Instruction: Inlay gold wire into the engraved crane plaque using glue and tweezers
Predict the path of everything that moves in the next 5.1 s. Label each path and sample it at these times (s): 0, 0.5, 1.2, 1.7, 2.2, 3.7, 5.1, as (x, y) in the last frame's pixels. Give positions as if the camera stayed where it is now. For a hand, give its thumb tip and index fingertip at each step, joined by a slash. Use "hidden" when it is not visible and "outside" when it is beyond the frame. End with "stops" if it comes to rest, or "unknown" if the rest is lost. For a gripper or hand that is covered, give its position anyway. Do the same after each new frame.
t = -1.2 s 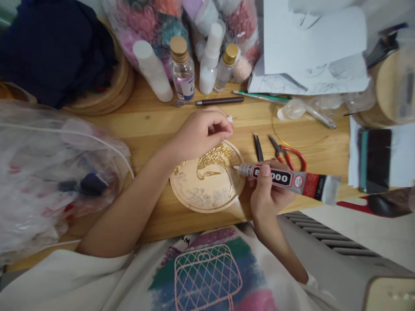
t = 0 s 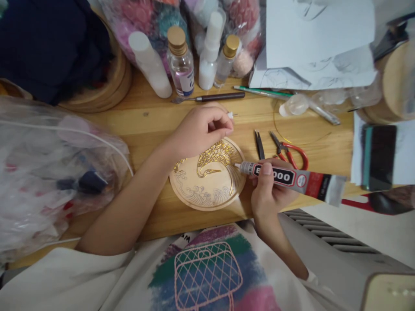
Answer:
B-7000 glue tube: (291, 178) (297, 181) (300, 188) (295, 192) (298, 196) hidden (407, 130)
right hand: (262, 165)/(259, 166) (267, 166)/(261, 168) (271, 169)/(265, 171) (266, 173)/(263, 171) (262, 171)/(260, 173) unknown

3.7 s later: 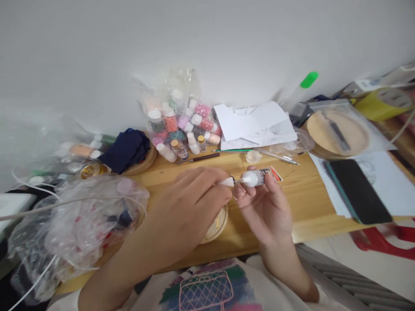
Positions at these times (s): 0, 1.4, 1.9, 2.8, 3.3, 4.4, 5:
B-7000 glue tube: (257, 177) (246, 176) (199, 170) (194, 171) stops
small white glue cap: (228, 182) hidden hidden (165, 176) stops
black tweezers: hidden hidden hidden (238, 190) (236, 188) (222, 200) (222, 200)
left hand: (224, 197)/(229, 203) (214, 192)/(216, 199) (182, 180)/(182, 184) (207, 190)/(209, 192) stops
right hand: (268, 170)/(255, 175) (241, 171)/(222, 170) (218, 170)/(219, 162) (239, 188)/(240, 174) (229, 191)/(223, 186) (217, 201)/(209, 196) (217, 200)/(210, 197)

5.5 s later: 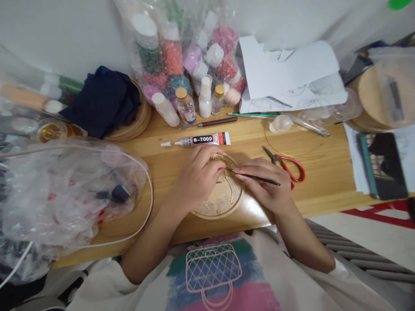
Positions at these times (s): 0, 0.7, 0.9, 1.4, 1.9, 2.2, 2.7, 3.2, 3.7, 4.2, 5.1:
black tweezers: (255, 178) (274, 173) (273, 174) (269, 174) (269, 174) (269, 174) (268, 173) (268, 174) (267, 174) (267, 174) (282, 163)
left hand: (223, 167)/(224, 169) (213, 170)/(213, 160) (225, 188)/(225, 176) (227, 191)/(229, 180) (227, 192)/(231, 179) (227, 192)/(231, 178) (229, 192)/(234, 176) (229, 192)/(233, 176) (230, 192)/(233, 176) (230, 192)/(232, 176) (218, 191)/(218, 169)
right hand: (239, 177)/(231, 173) (257, 176)/(253, 176) (258, 178)/(253, 178) (256, 178)/(250, 178) (254, 178)/(250, 178) (254, 178)/(248, 178) (254, 178)/(248, 178) (254, 178)/(248, 178) (254, 179)/(247, 179) (253, 178)/(247, 180) (262, 168)/(261, 158)

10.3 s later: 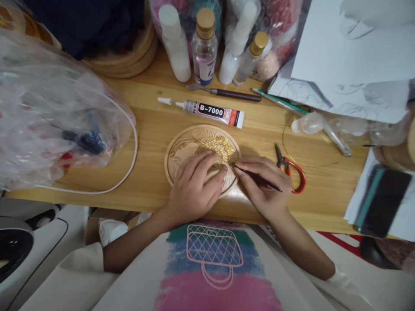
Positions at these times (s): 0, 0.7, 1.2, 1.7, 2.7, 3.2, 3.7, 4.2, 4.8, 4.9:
black tweezers: (258, 177) (257, 177) (256, 177) (256, 178) (257, 178) (257, 179) (287, 176) (271, 192) (270, 200) (268, 201)
round wooden crane plaque: (203, 162) (203, 162) (203, 162) (203, 162) (203, 162) (203, 162) (205, 165) (214, 173) stops
left hand: (220, 181)/(227, 170) (219, 180)/(226, 169) (219, 180)/(227, 169) (219, 179)/(226, 169) (218, 179)/(226, 169) (218, 179)/(226, 169) (216, 180)/(224, 168) (220, 204)/(222, 195) (227, 212)/(230, 195) (228, 213)/(230, 194)
right hand: (239, 172)/(233, 169) (238, 171)/(233, 169) (238, 172)/(233, 168) (238, 172)/(233, 169) (238, 173)/(234, 170) (237, 174)/(233, 171) (257, 170)/(258, 167) (248, 185)/(243, 184) (247, 195)/(242, 196) (246, 197)/(240, 197)

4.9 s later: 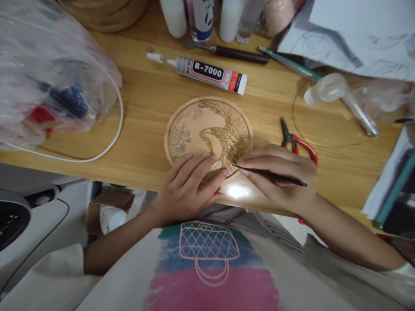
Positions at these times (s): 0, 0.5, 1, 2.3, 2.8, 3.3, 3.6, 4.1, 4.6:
black tweezers: (270, 175) (260, 178) (261, 179) (261, 179) (262, 175) (261, 179) (261, 178) (262, 177) (270, 173)
right hand: (244, 172)/(236, 170) (239, 176)/(229, 176) (239, 177)/(227, 173) (241, 176)/(231, 173) (237, 173)/(230, 171) (240, 175)/(229, 172) (240, 175)/(229, 170) (242, 172)/(232, 169) (245, 168)/(235, 163)

